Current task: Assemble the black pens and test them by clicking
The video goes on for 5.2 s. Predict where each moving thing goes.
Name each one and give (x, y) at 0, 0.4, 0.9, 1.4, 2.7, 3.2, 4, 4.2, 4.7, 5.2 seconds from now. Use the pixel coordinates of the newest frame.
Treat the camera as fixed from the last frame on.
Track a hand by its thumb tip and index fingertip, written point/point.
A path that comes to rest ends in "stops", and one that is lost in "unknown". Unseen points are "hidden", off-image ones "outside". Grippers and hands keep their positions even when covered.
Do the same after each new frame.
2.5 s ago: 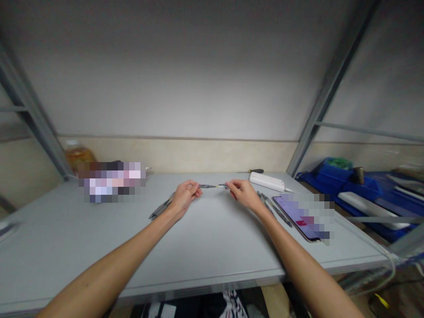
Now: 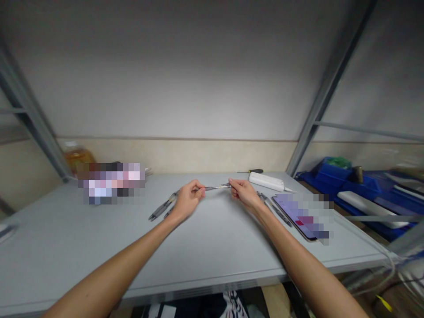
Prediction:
black click pen: (219, 186) (228, 190) (244, 198) (245, 197) (234, 190) (241, 190) hidden hidden hidden hidden
left hand: (205, 190)/(205, 191) (216, 199)/(216, 198) (204, 199)/(206, 200) (204, 201)/(204, 203) (198, 198)/(199, 198) stops
right hand: (228, 178)/(234, 190) (239, 170)/(237, 175) (248, 171)/(252, 183) (248, 171)/(252, 183) (233, 191)/(230, 190) (241, 192)/(238, 189) (246, 192)/(244, 190) (248, 193)/(245, 190) (249, 192)/(245, 188) (251, 192)/(244, 188)

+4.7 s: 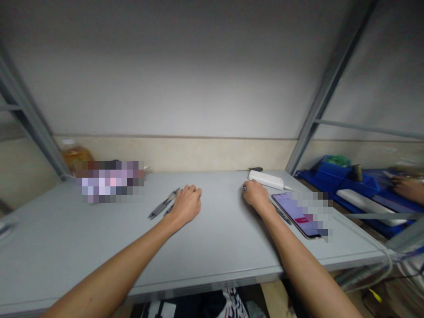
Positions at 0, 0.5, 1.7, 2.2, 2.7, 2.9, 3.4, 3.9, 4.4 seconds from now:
black click pen: (169, 210) (169, 210) hidden (202, 195) (213, 189) (213, 188) (217, 196) (214, 197) (216, 191)
left hand: (199, 198)/(200, 198) (199, 198)/(200, 198) (183, 196)/(188, 191) (196, 198)/(202, 197) (206, 193)/(207, 191) (204, 190)/(206, 189) (208, 200)/(212, 198) (210, 201)/(210, 200) (209, 189)/(210, 194)
right hand: (249, 190)/(244, 186) (250, 190)/(243, 186) (243, 189)/(239, 187) (227, 193)/(224, 188) (223, 185)/(222, 191) (222, 188)/(221, 188) (218, 199)/(221, 205) (218, 194)/(220, 197) (219, 193)/(224, 195)

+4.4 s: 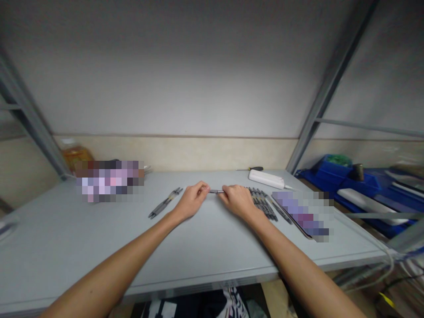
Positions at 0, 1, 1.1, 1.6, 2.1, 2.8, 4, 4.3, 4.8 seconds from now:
black click pen: (216, 191) (214, 187) (216, 186) (215, 184) (216, 178) (217, 177) (216, 184) stops
left hand: (209, 188)/(210, 194) (203, 184)/(201, 185) (202, 184)/(200, 185) (201, 183)/(198, 184) (196, 178)/(194, 181) (195, 177)/(193, 180) (203, 184)/(200, 184) (201, 181)/(198, 182) (201, 181)/(197, 182)
right hand: (220, 193)/(225, 194) (221, 188)/(224, 193) (221, 191)/(222, 187) (225, 184)/(224, 183) (232, 176)/(231, 175) (234, 175)/(233, 174) (226, 178)/(228, 194) (226, 182)/(225, 180) (225, 182)/(227, 190)

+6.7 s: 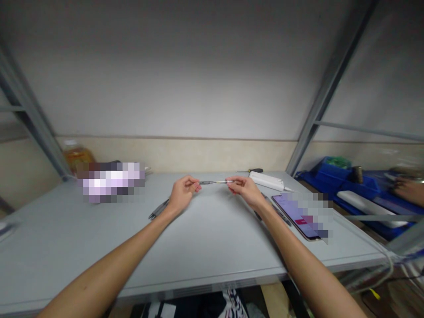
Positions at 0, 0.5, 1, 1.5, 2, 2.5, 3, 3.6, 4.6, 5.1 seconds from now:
black click pen: (215, 182) (219, 187) (243, 187) (247, 195) (247, 196) (247, 192) (237, 185) (239, 189) hidden hidden
black click pen: (160, 211) (160, 211) (160, 211) (160, 211) (160, 211) (160, 211) (160, 211) hidden (217, 199) (222, 187)
left hand: (201, 183)/(199, 184) (202, 187)/(204, 189) (212, 199)/(211, 184) (206, 196)/(205, 199) (205, 197)/(204, 201) (204, 196)/(204, 200) (187, 193)/(190, 189) (181, 196)/(187, 192) (203, 200)/(208, 198) (200, 188)/(202, 186)
right hand: (226, 183)/(226, 181) (226, 185)/(235, 192) (245, 166)/(241, 168) (253, 169)/(256, 183) (252, 170)/(257, 183) (254, 165)/(250, 179) (235, 187)/(236, 179) (237, 192)/(236, 192) (220, 203)/(216, 194) (223, 184)/(222, 190)

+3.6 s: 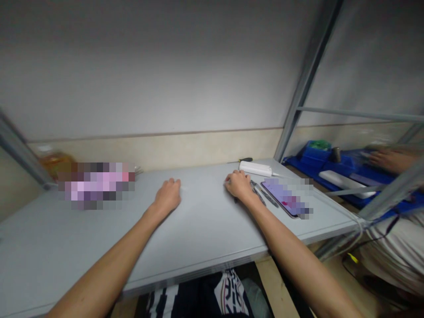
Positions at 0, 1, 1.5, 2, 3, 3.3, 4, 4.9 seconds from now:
black click pen: (229, 179) hidden hidden (239, 192) (239, 192) (239, 192) (239, 192) hidden
black click pen: hidden (202, 191) (204, 179) (204, 185) (202, 194) (202, 193) (205, 186) (207, 181)
left hand: (173, 192)/(179, 188) (195, 193)/(199, 191) (191, 182)/(193, 180) (200, 188)/(201, 188) (194, 196)/(196, 198) (196, 198)/(198, 200) (201, 185)/(202, 190) (193, 180)/(191, 180)
right hand: (228, 182)/(227, 182) (212, 194)/(208, 186) (213, 176)/(212, 182) (208, 188)/(209, 190) (208, 192)/(206, 193) (207, 190)/(206, 191) (210, 187)/(211, 187) (209, 185)/(211, 179)

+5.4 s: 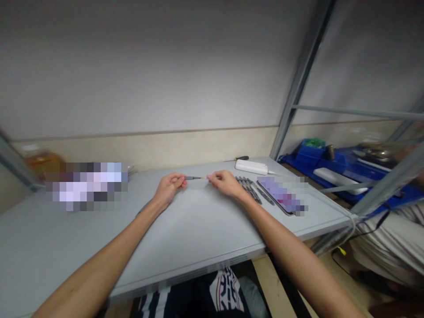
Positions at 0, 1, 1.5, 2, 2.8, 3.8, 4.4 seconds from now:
left hand: (187, 178)/(186, 178) (177, 170)/(177, 183) (176, 170)/(177, 182) (183, 173)/(181, 186) (184, 175)/(184, 187) (185, 175)/(184, 176) (187, 176)/(185, 177)
right hand: (207, 177)/(209, 183) (215, 171)/(214, 169) (215, 171)/(214, 169) (210, 176)/(209, 173) (210, 178)/(208, 176) (209, 177)/(208, 172) (209, 177)/(208, 176)

